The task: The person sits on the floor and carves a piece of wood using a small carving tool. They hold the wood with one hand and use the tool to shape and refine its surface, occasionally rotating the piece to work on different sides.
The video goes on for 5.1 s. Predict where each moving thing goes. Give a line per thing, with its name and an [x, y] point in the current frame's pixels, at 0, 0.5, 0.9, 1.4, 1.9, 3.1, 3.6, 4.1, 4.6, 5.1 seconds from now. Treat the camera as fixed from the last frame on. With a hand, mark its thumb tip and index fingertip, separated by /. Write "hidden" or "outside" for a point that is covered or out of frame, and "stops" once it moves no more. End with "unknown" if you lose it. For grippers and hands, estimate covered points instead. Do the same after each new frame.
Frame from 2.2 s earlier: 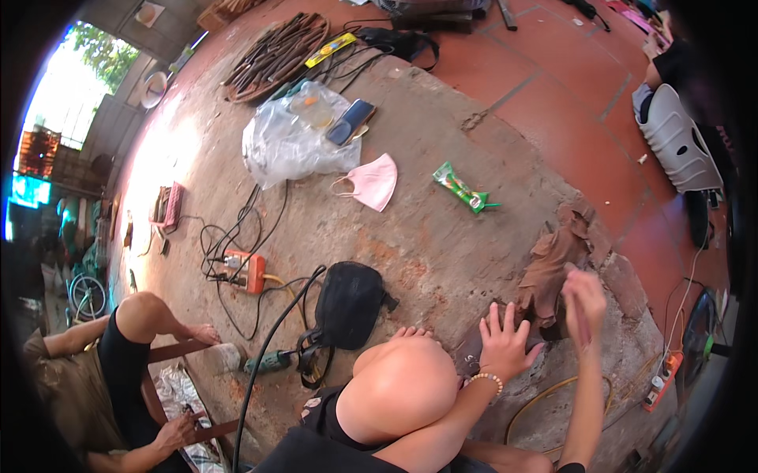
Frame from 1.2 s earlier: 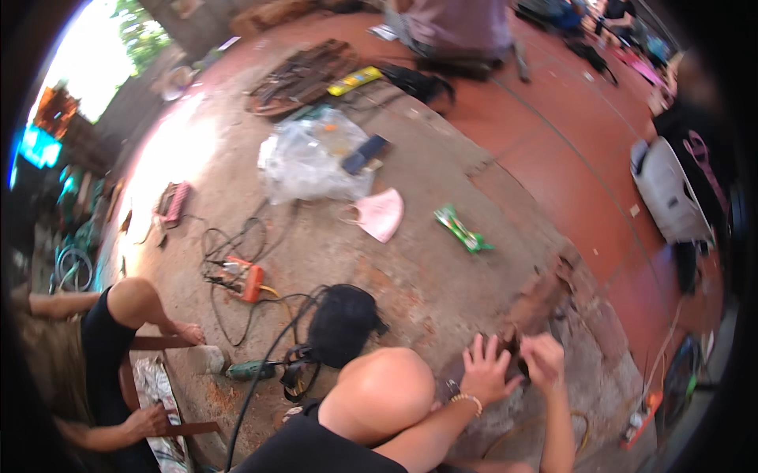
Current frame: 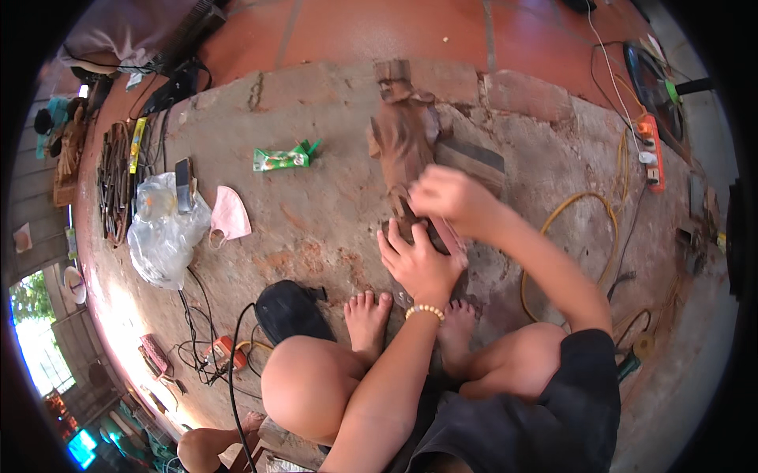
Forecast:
reddish-brown stick-shaped carving tool: [442, 228] [474, 177] [445, 138] [431, 158] [442, 138] [462, 160] [508, 141] [477, 156] [470, 162] [420, 168]
right hand: [424, 208]/[421, 200] [432, 182]/[433, 173] [412, 158]/[410, 142] [404, 137]/[407, 128] [426, 141]/[429, 135] [431, 172]/[443, 169] [462, 142]/[474, 145] [442, 161]/[450, 162] [434, 169]/[442, 172] [392, 149]/[411, 142]

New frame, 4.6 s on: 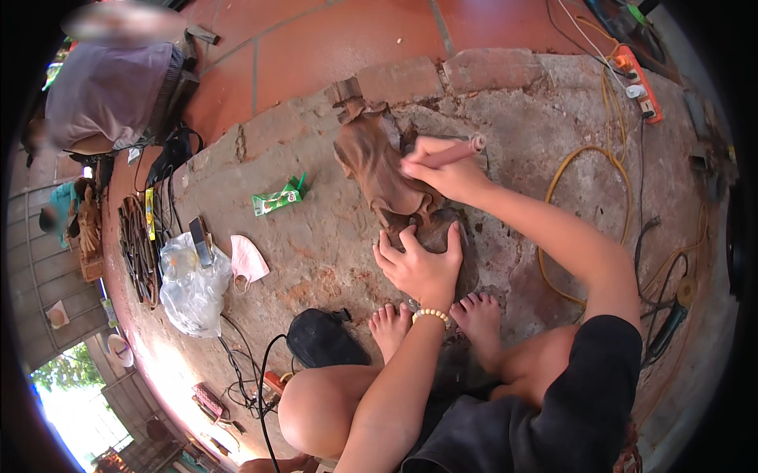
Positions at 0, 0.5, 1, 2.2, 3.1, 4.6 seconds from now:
reddish-brown stick-shaped carving tool: [445, 155] [393, 175] [440, 178] [440, 208] [403, 222] [400, 181]
right hand: [412, 172]/[422, 172] [362, 166]/[377, 153] [412, 178]/[422, 172] [419, 222]/[422, 210] [427, 208]/[395, 181] [383, 177]/[379, 166]

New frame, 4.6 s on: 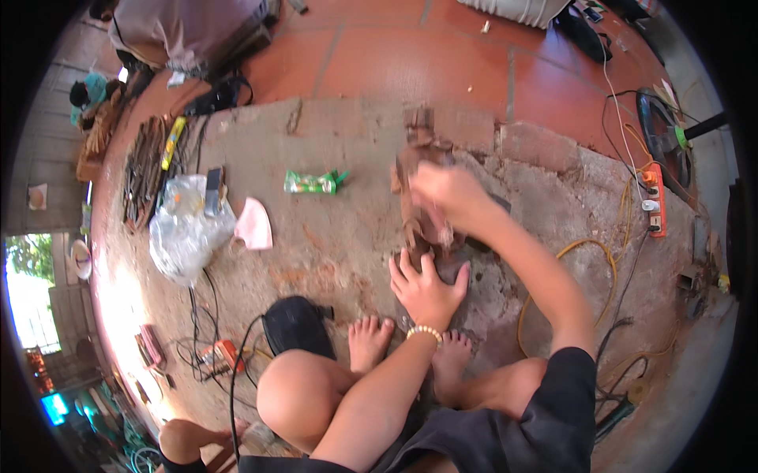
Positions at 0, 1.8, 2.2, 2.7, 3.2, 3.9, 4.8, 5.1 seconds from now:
reddish-brown stick-shaped carving tool: [432, 213] [443, 199] [451, 198] [451, 213] [471, 230] [474, 250] [476, 211] [476, 170]
carved wooden statue: [422, 213] [435, 201] [429, 189] [422, 188] [422, 200] [423, 198] [431, 203] [427, 203]
left hand: [462, 269]/[427, 258] [458, 255]/[405, 250] [453, 253]/[400, 248] [445, 259]/[391, 249] [453, 265]/[392, 247] [452, 266]/[396, 249] [458, 272]/[400, 252] [454, 272]/[398, 253]
right hand: [420, 204]/[420, 193] [433, 205]/[431, 199] [440, 211]/[438, 209] [443, 212]/[443, 207] [447, 220]/[451, 219] [464, 252]/[451, 245] [469, 211]/[450, 201] [452, 179]/[446, 171]

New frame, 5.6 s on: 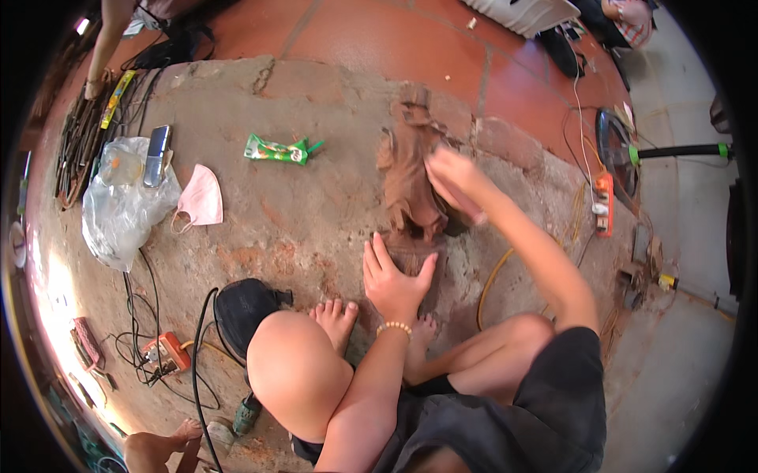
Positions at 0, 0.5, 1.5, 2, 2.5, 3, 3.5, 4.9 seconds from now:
reddish-brown stick-shaped carving tool: [458, 196] [464, 229] [420, 182] [435, 235] [428, 212] [431, 205] [439, 207] [447, 191]
carved wooden statue: [411, 183] [405, 184] [401, 195] [398, 181] [398, 183] [400, 186] [399, 186] [403, 192]
right hand: [437, 185]/[436, 182] [447, 211]/[444, 202] [408, 173]/[410, 168] [425, 224]/[422, 218] [420, 208]/[423, 202] [408, 199]/[411, 192] [417, 182]/[422, 179] [429, 169]/[426, 157]

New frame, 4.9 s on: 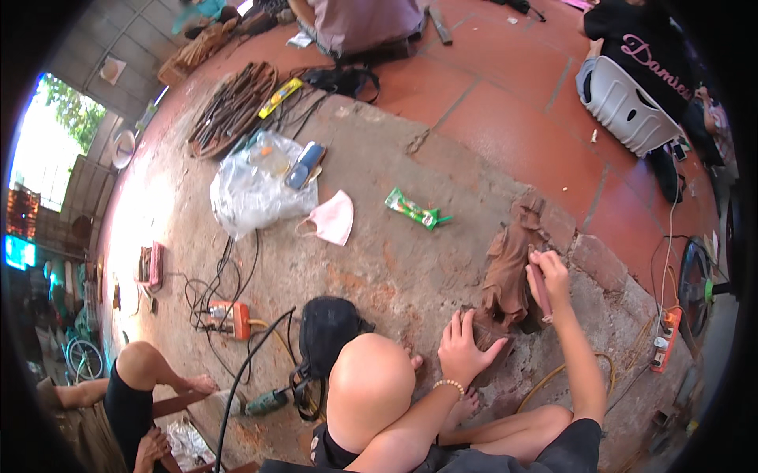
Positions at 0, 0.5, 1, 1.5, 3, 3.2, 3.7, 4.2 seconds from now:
reddish-brown stick-shaped carving tool: [541, 289] [542, 276] [541, 288] [527, 303] [526, 265] [532, 282] [521, 318] [519, 323]
right hand: [533, 265]/[535, 255] [531, 258]/[535, 252] [527, 274]/[533, 269] [513, 287]/[514, 281] [508, 263]/[513, 251] [517, 264]/[524, 258] [514, 297]/[518, 293] [508, 308]/[514, 304]

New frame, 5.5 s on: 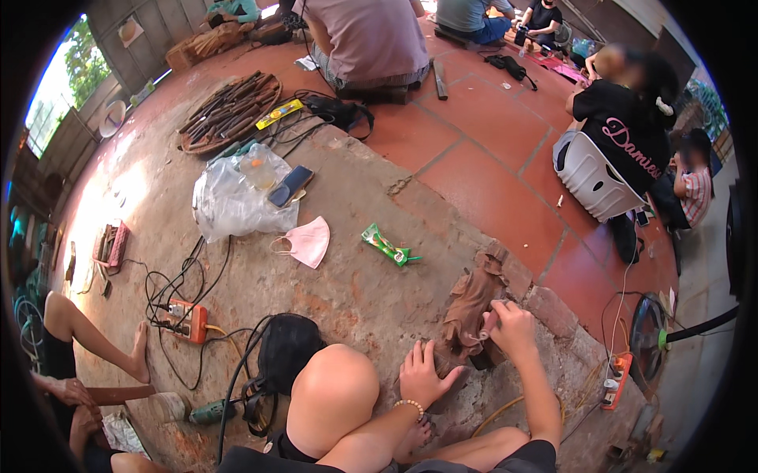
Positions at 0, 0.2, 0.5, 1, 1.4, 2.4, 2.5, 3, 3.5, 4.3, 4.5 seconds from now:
reddish-brown stick-shaped carving tool: [490, 324] [502, 301] [488, 328] [464, 352] [513, 339] hidden hidden [502, 313] [504, 318] [486, 350] [500, 343]
carved wooden statue: [469, 313] [464, 316] [465, 315] [453, 311] [460, 314] [473, 310] [471, 309] [465, 316] stops
left hand: [459, 368]/[431, 342] [455, 369]/[427, 342] [455, 368]/[428, 340] [432, 366]/[411, 334] [446, 369]/[422, 338] [458, 359]/[434, 332] [458, 359]/[433, 331] [465, 370]/[433, 335] stops
right hand: [489, 315]/[494, 302] [499, 297]/[503, 287] [479, 315]/[487, 309] [457, 336]/[464, 332] [519, 326]/[503, 333] unknown

